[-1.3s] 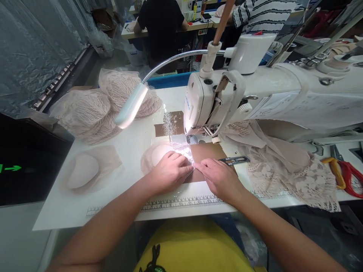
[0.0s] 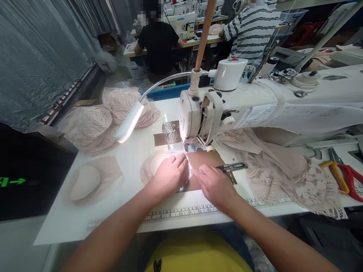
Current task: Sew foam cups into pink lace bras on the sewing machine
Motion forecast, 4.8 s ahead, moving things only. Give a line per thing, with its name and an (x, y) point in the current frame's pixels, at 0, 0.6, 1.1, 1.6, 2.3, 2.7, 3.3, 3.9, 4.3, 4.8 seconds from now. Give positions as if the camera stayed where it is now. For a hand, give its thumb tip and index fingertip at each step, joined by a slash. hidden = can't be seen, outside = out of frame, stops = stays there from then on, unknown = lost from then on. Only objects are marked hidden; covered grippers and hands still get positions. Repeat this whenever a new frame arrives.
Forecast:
pink lace bra piece with foam cup: (164, 164) (165, 164) (167, 161) (164, 149) (164, 148) (163, 146) (162, 146) (171, 171) (172, 171) (171, 165)
left hand: (187, 169)/(188, 162) (189, 169)/(190, 161) (180, 167)/(187, 155) (177, 155)/(185, 147) (179, 161)/(188, 154) (178, 156)/(187, 150) (176, 156)/(185, 148) (182, 163)/(184, 158) (186, 166)/(189, 156) (172, 150)/(170, 147)
right hand: (202, 174)/(193, 174) (201, 174)/(193, 171) (201, 172)/(193, 171) (198, 161)/(189, 158) (197, 160)/(187, 155) (197, 159)/(187, 156) (196, 158)/(187, 156) (198, 155)/(191, 155) (195, 159)/(188, 158) (191, 167)/(187, 168)

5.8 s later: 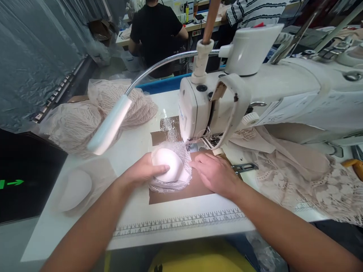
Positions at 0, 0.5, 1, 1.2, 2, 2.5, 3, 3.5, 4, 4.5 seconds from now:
pink lace bra piece with foam cup: (171, 165) (170, 166) (171, 161) (171, 160) (168, 155) (167, 155) (166, 153) (165, 149) stops
left hand: (172, 168)/(173, 159) (171, 166)/(172, 154) (170, 161)/(171, 150) (170, 161)/(170, 150) (165, 155)/(164, 143) (166, 159)/(166, 147) (156, 174)/(146, 182) (179, 159)/(184, 158) (181, 167)/(188, 159) (186, 166)/(189, 156)
right hand: (201, 166)/(193, 168) (202, 164)/(191, 165) (199, 159)/(191, 156) (200, 160)/(189, 156) (200, 162)/(188, 160) (200, 159)/(189, 154) (200, 160)/(191, 158) (199, 164)/(186, 163) (201, 165)/(189, 164) (201, 162)/(189, 158)

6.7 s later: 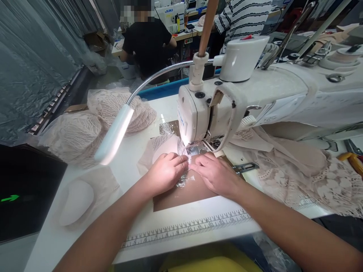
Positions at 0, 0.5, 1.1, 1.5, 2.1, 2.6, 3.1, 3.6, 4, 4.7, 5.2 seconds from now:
pink lace bra piece with foam cup: (163, 154) (162, 150) (155, 144) (152, 142) stops
pink lace bra piece with foam cup: (81, 200) (81, 200) (81, 200) (61, 214) outside (191, 200) (196, 197) (191, 192) (187, 186) (175, 177) (174, 178)
left hand: (185, 169)/(190, 164) (184, 164)/(186, 156) (173, 153)/(174, 144) (97, 175)/(84, 168) (150, 256)/(154, 235) (173, 178)/(179, 165) (178, 159)/(183, 155) (190, 175)/(190, 168) (187, 172)/(189, 156) (177, 162)/(184, 155) (183, 170)/(190, 164)
right hand: (201, 169)/(190, 168) (201, 164)/(190, 160) (199, 163)/(189, 160) unknown

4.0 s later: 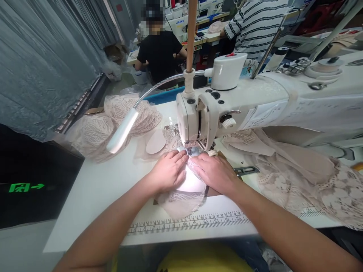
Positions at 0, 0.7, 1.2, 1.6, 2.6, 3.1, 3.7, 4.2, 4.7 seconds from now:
pink lace bra piece with foam cup: (184, 184) (174, 174) (173, 175) (173, 174) (173, 166) (171, 162) (171, 161) (172, 161) (171, 158)
left hand: (186, 170)/(190, 157) (177, 161)/(185, 155) (183, 169)/(189, 164) (185, 166)/(189, 160) (183, 164)/(191, 156) (183, 163)/(187, 153) (184, 168)/(190, 161) (188, 169)/(190, 156) (188, 171)/(189, 157)

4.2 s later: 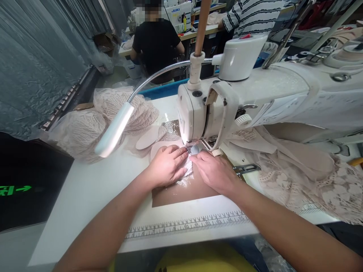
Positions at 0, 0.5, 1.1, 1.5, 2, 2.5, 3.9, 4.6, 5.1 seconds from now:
pink lace bra piece with foam cup: (171, 160) (170, 157) (170, 155) (169, 152) (166, 149) (163, 147) (174, 166) (170, 157) (166, 149)
left hand: (188, 169)/(190, 154) (188, 171)/(188, 156) (186, 169)/(191, 161) (186, 165)/(191, 157) (183, 160)/(189, 154) (182, 165)/(181, 154) (186, 171)/(191, 162) (181, 166)/(190, 160) (177, 158)/(187, 150)
right hand: (201, 163)/(193, 162) (201, 165)/(192, 164) (200, 170)/(193, 171) (200, 167)/(193, 168) (200, 162)/(191, 158) (200, 161)/(191, 159) (196, 172)/(195, 173) (197, 170)/(193, 169) (193, 165)/(189, 161)

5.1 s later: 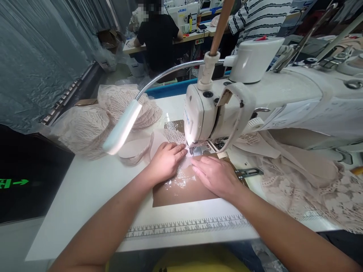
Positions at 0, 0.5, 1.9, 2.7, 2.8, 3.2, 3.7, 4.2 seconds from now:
pink lace bra piece with foam cup: (169, 149) (166, 146) (179, 197) (183, 218) (184, 218) (183, 217) (184, 220) (188, 197)
black metal thread snips: (249, 173) (249, 173) (238, 169) (198, 183) (197, 183) (198, 183) (194, 180) (209, 169)
left hand: (179, 159)/(189, 151) (185, 161)/(185, 148) (179, 173)/(176, 173) (187, 188)/(188, 190) (187, 189)/(188, 190) (189, 191)/(187, 193) (191, 192)/(175, 195) (173, 169)/(169, 173)
right hand: (196, 166)/(191, 162) (196, 167)/(190, 161) (236, 174)/(224, 167) (191, 186)/(187, 181) (190, 186)/(186, 182) (190, 187)/(188, 184) (187, 182)/(188, 183) (200, 171)/(198, 172)

